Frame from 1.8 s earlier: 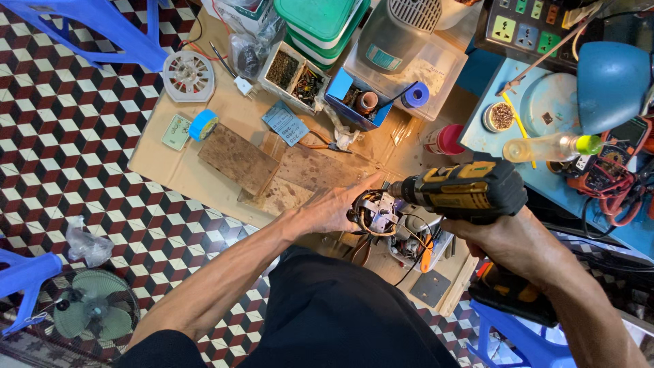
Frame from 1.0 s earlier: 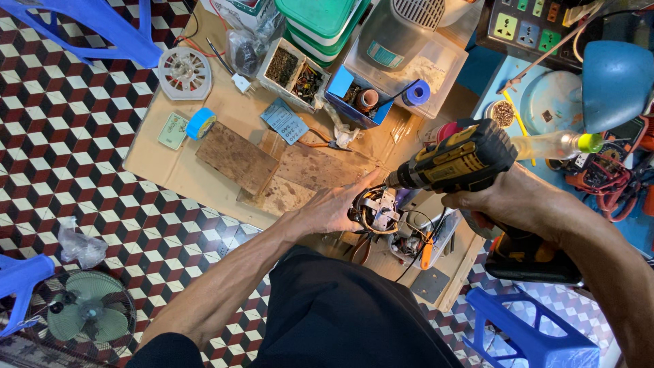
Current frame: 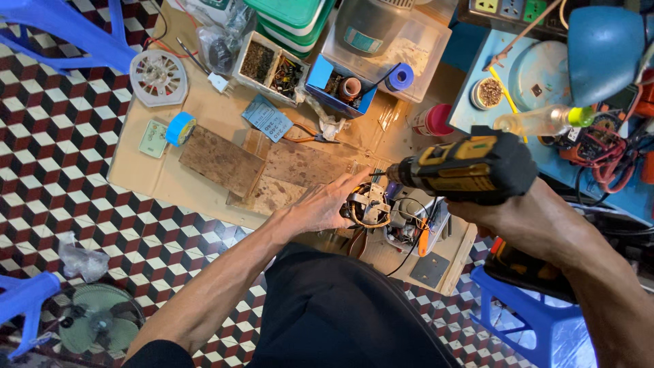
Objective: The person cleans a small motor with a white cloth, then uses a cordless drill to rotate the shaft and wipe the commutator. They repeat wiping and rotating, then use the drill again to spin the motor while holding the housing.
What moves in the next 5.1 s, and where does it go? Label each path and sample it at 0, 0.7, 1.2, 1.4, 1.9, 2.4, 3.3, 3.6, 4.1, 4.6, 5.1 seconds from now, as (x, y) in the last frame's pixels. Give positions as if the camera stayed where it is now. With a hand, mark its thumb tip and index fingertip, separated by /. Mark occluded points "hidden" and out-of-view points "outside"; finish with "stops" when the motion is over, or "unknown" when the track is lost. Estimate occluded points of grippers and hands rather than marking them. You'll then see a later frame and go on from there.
yellow and black cordless drill: (475, 176) (508, 220) (500, 218) (501, 217) (494, 180) (482, 176) (470, 176) (465, 175) (459, 175) (454, 174) (569, 273)
left hand: (355, 229)/(369, 166) (344, 226)/(363, 181) (347, 229)/(362, 180) (350, 227)/(363, 180) (347, 226)/(365, 180) (349, 226)/(365, 182) (347, 227)/(363, 180) (345, 225)/(361, 180) (342, 227)/(360, 179) stops
right hand: (448, 207)/(450, 192) (467, 237)/(468, 239) (463, 238)/(464, 234) (462, 235)/(464, 231) (454, 215)/(456, 198) (453, 211)/(452, 202) (439, 208)/(447, 169) (445, 209)/(448, 163) (437, 209)/(447, 178) (438, 206)/(444, 179) (517, 291)/(525, 266)

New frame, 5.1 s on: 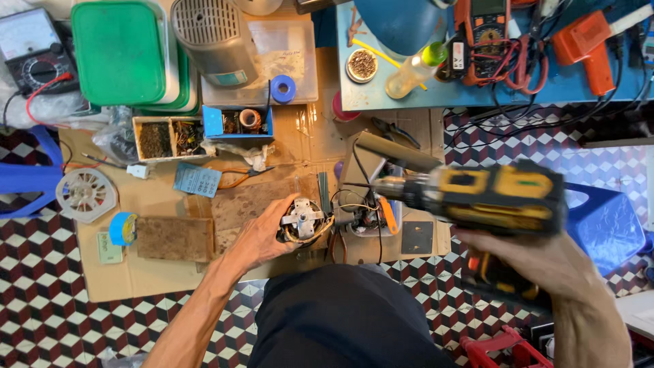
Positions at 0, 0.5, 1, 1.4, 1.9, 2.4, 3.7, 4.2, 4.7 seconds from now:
yellow and black cordless drill: (490, 206) (472, 223) (440, 201) stops
small white cloth: hidden hidden hidden hidden (270, 242) (299, 228) (315, 211) (325, 206) (307, 201)
left hand: (298, 246)/(295, 194) (282, 247)/(284, 194) (288, 251)/(277, 197) (278, 240)/(252, 198) (252, 218)/(286, 214) (282, 232)/(294, 224) (313, 244)/(297, 188) (308, 246)/(300, 193) (317, 245)/(290, 191)
right hand: (466, 238)/(470, 209) (457, 219)/(455, 211) (425, 200)/(418, 200) (441, 215)/(453, 210) (277, 264)/(283, 242) (319, 236)/(313, 228) (313, 221)/(317, 213) (331, 207)/(332, 205) (318, 207)/(315, 200)

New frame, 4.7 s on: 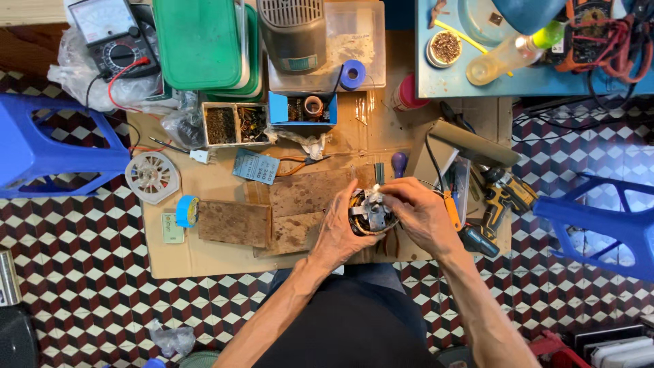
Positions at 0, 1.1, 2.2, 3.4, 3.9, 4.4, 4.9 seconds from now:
small electric motor: (372, 213) (367, 213) (367, 211) (369, 213) (371, 214) (372, 213) (374, 226)
small white cloth: (374, 192) (362, 220) (377, 208) (391, 221) (395, 211) (405, 204) (386, 234)
left hand: (378, 238)/(352, 181) (375, 242)/(344, 181) (369, 232)/(362, 181) (363, 237)/(362, 183) (363, 238)/(360, 185) (363, 240)/(363, 184) (412, 167)/(395, 164)
right hand: (386, 200)/(382, 192) (372, 227)/(372, 215) (381, 209)/(386, 208) (390, 235)/(392, 219) (398, 215)/(398, 213) (409, 213)/(408, 207) (394, 233)/(394, 227)

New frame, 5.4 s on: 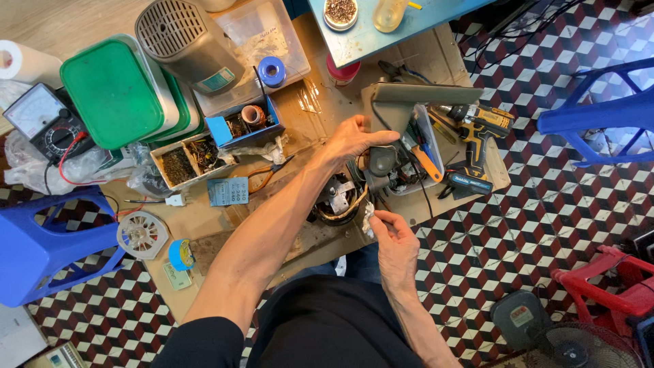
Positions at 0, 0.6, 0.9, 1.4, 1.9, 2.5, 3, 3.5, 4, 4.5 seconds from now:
small white cloth: (369, 219) (370, 219) (370, 219) (370, 200) (382, 200) (382, 184) (384, 192) (395, 194) stops
grey fan stand housing: (396, 114) (425, 131) (419, 122) (420, 124) (415, 118) (411, 114) (410, 114) (410, 114) (410, 115) (402, 108)
left hand: (399, 135)/(383, 126) (409, 168)/(397, 140) (412, 163)/(393, 131) (409, 163)/(398, 125) (406, 159)/(382, 130) (404, 152)/(381, 128) (401, 158)/(383, 130) (401, 156)/(378, 130) (403, 154)/(378, 129) (398, 145)/(380, 124)
right hand: (374, 220)/(373, 213) (356, 207)/(356, 195) (360, 215)/(359, 208) (359, 195)/(362, 189) (378, 202)/(382, 199) (382, 190)/(384, 191) (378, 193)/(379, 193) (392, 198)/(395, 193) (370, 196)/(371, 178) (389, 194)/(393, 188)

